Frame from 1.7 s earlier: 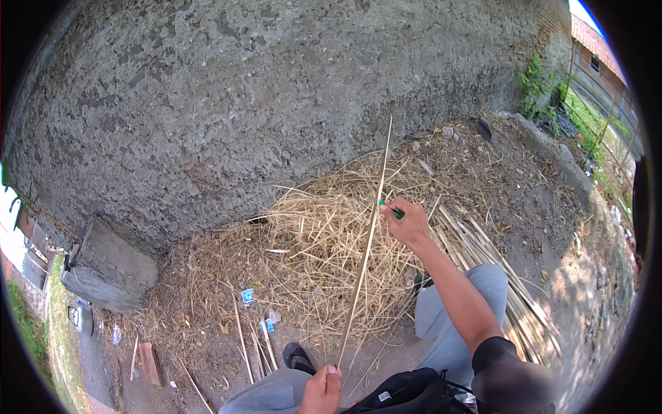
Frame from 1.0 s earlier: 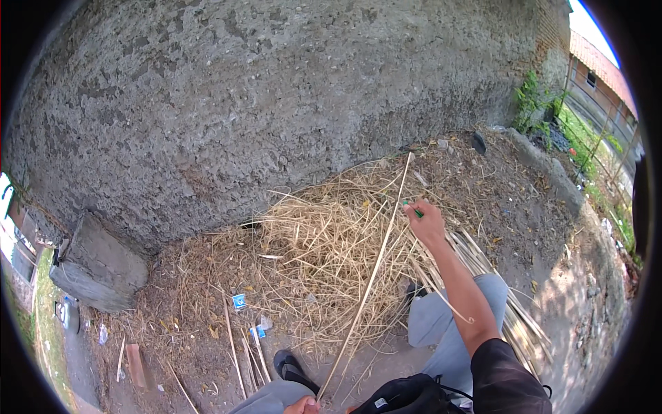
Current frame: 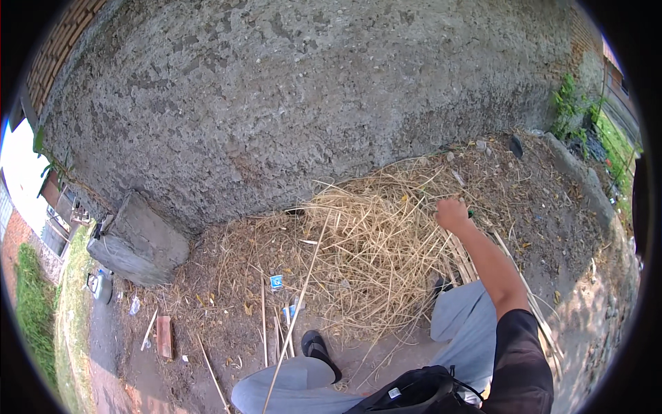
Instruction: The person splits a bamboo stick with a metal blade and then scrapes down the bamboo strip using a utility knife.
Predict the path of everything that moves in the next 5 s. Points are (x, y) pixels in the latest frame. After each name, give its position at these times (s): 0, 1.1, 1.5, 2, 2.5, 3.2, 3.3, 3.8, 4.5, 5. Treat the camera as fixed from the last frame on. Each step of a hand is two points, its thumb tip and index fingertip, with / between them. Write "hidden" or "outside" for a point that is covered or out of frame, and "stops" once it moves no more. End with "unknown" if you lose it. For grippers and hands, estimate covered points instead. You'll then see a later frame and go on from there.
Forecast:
long flat bamboo strip: (296, 314) (370, 270) (356, 265) (363, 276) (363, 273) (357, 275) (357, 276) (357, 276) (358, 289) (359, 294)
green utility knife: (463, 212) (391, 249) (396, 242) (379, 256) (380, 256) (374, 261) (374, 262) (375, 263) (387, 263) (394, 254)
left hand: outside (337, 322)/(340, 315) (346, 289)/(355, 308) (357, 293)/(362, 313) (353, 294)/(370, 300) (349, 282)/(360, 298) (350, 283)/(360, 298) (369, 291)/(362, 309) (363, 299)/(355, 303) (362, 312)/(354, 307)
right hand: (438, 216)/(444, 212) (385, 230)/(377, 233) (383, 251)/(387, 252) (381, 258)/(383, 256) (379, 257)/(379, 255) (375, 261)/(373, 258) (376, 262)/(373, 258) (379, 266)/(378, 262) (382, 262)/(384, 264) (388, 253)/(390, 255)

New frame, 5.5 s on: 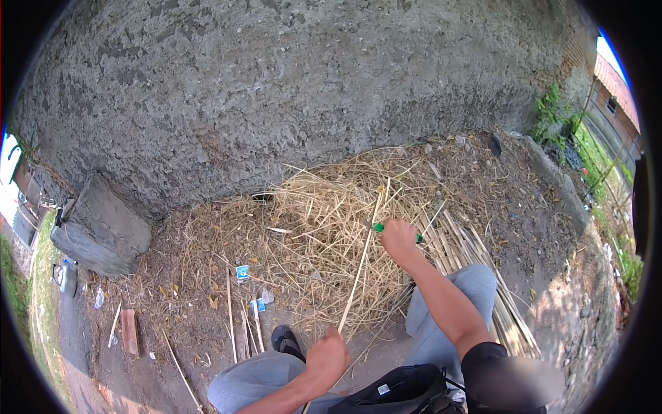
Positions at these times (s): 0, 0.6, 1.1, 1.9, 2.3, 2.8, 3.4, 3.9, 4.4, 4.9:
long flat bamboo strip: (352, 299) (326, 303) (339, 281) (343, 279) (339, 280) (347, 289) (339, 310) (319, 314) (326, 289) (332, 282)
green utility knife: (393, 231) (407, 214) (377, 246) (370, 259) (367, 266) (376, 247) (380, 235) (411, 231) (364, 270) (363, 267)
left hand: (344, 347)/(334, 341) (328, 339)/(318, 338) (329, 295)/(342, 306) (335, 292)/(340, 311) (355, 301)/(341, 317) (356, 315)/(349, 318) (337, 362)/(326, 362) (328, 356)/(317, 361) (331, 301)/(334, 314) (338, 290)/(341, 304)
right hand: (389, 229)/(390, 231) (409, 220)/(410, 216) (375, 249)/(375, 250) (366, 262)/(366, 259) (363, 268)/(364, 264) (373, 248)/(375, 251) (379, 235)/(380, 238) (407, 230)/(408, 230) (363, 275)/(361, 272) (361, 267)/(362, 267)

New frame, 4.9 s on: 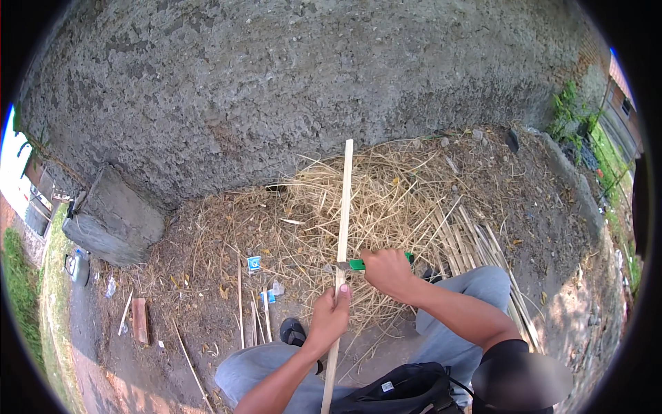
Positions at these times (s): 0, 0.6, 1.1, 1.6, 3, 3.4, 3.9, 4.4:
long flat bamboo strip: (340, 277) (357, 287) (352, 305) (321, 304) (343, 286) stops
green utility knife: (372, 263) (396, 224) (401, 225) (412, 233) (368, 270) stops
left hand: (345, 286)/(348, 300) (350, 308)/(353, 327) (340, 334)/(341, 350) (314, 324)/(315, 340) (360, 296)/(347, 309) (356, 296)/(347, 313) unknown
right hand: (371, 263)/(371, 262) (390, 225)/(391, 228) (395, 225)/(397, 228) (408, 235)/(411, 231) (368, 274)/(368, 269) (367, 272)/(369, 268) stops

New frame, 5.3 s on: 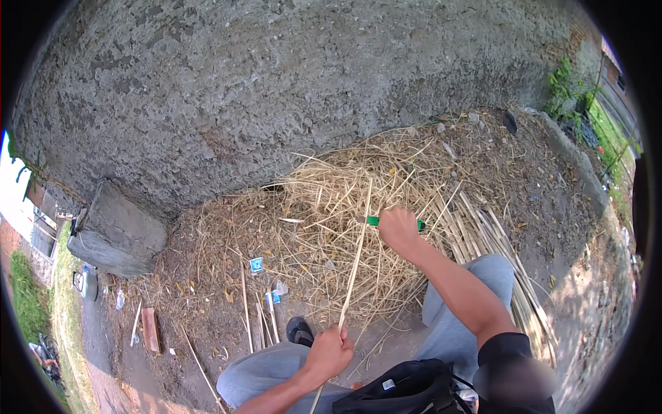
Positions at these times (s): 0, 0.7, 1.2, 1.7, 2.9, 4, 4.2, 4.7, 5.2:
long flat bamboo strip: (349, 296) (338, 305) (330, 280) (343, 268) (336, 271) (341, 266) (339, 267) (345, 287) (365, 294)
green utility knife: (389, 223) (437, 207) (381, 250) (382, 237) (369, 252) (372, 244) (370, 235) (384, 215) (431, 207)
left hand: (346, 341)/(341, 340) (329, 361)/(319, 363) (341, 312)/(324, 308) (360, 289)/(342, 288) (351, 276)/(339, 285) (341, 272)/(344, 290) (340, 275)/(349, 295) (341, 309)/(345, 328) (333, 340)/(334, 357)
right hand: (389, 220)/(391, 222) (428, 216)/(429, 215) (380, 251)/(379, 247) (380, 238)/(381, 236) (367, 254)/(369, 254) (366, 242)/(368, 241) (367, 232)/(369, 232) (381, 213)/(382, 217) (413, 207)/(415, 206)

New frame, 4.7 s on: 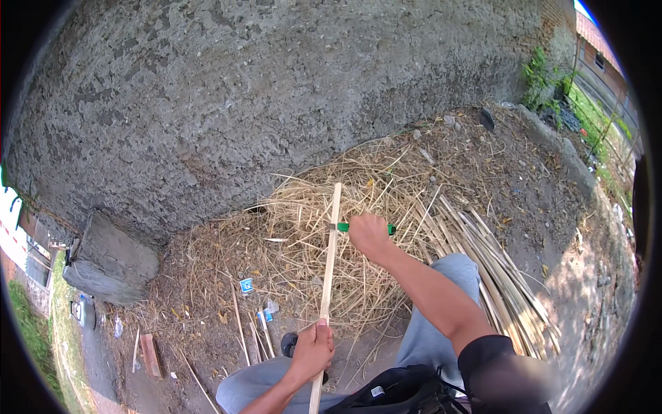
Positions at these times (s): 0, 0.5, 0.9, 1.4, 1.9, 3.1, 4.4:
long flat bamboo strip: (326, 300) (347, 305) (299, 298) (314, 284) (335, 301) (312, 298) (311, 315)
green utility knife: (360, 228) (409, 214) (344, 233) (346, 261) (370, 230) (343, 276) (353, 242)
left hand: (324, 321)/(330, 339) (320, 351)/(323, 367) (298, 310)/(307, 326) (312, 284)/(317, 289) (333, 305)/(333, 311) (312, 303)/(310, 308) (306, 321)/(316, 333)
right hand: (357, 226)/(359, 229) (391, 216)/(393, 215) (350, 239)/(351, 237) (342, 264)/(344, 264) (362, 232)/(364, 234) (340, 277)/(337, 275) (360, 249)/(361, 246)

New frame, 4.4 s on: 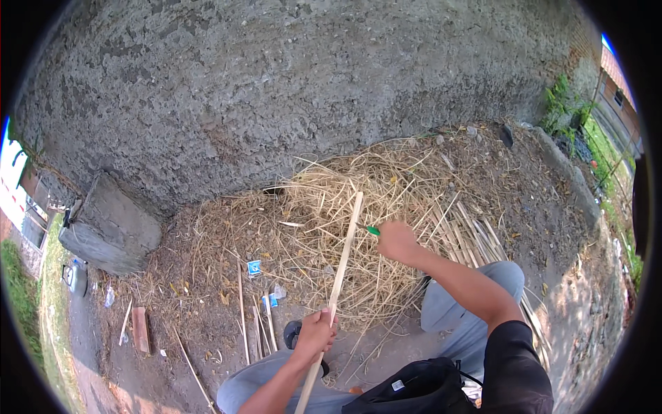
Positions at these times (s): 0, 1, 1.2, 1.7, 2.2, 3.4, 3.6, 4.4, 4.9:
long flat bamboo strip: (333, 303) (356, 314) (341, 307) (345, 298) (352, 306) (349, 297) (349, 295) (347, 312) (344, 296)
green utility knife: (381, 234) (401, 229) (384, 243) (375, 278) (384, 252) (380, 277) (381, 268) (389, 225) (382, 271)
left hand: (328, 309)/(336, 322) (347, 333)/(349, 346) (336, 320)/(338, 335) (345, 303)/(344, 312) (353, 319)/(348, 327) (353, 306)/(345, 312) (353, 304)/(345, 310) (344, 331)/(338, 337) (340, 304)/(343, 315)
right hand: (387, 242)/(388, 239) (397, 229)/(398, 230) (382, 248)/(383, 246) (373, 281)/(375, 280) (380, 251)/(383, 253) (377, 279)/(378, 280) (377, 270)/(380, 273) (389, 233)/(391, 232) (382, 275)/(382, 271)

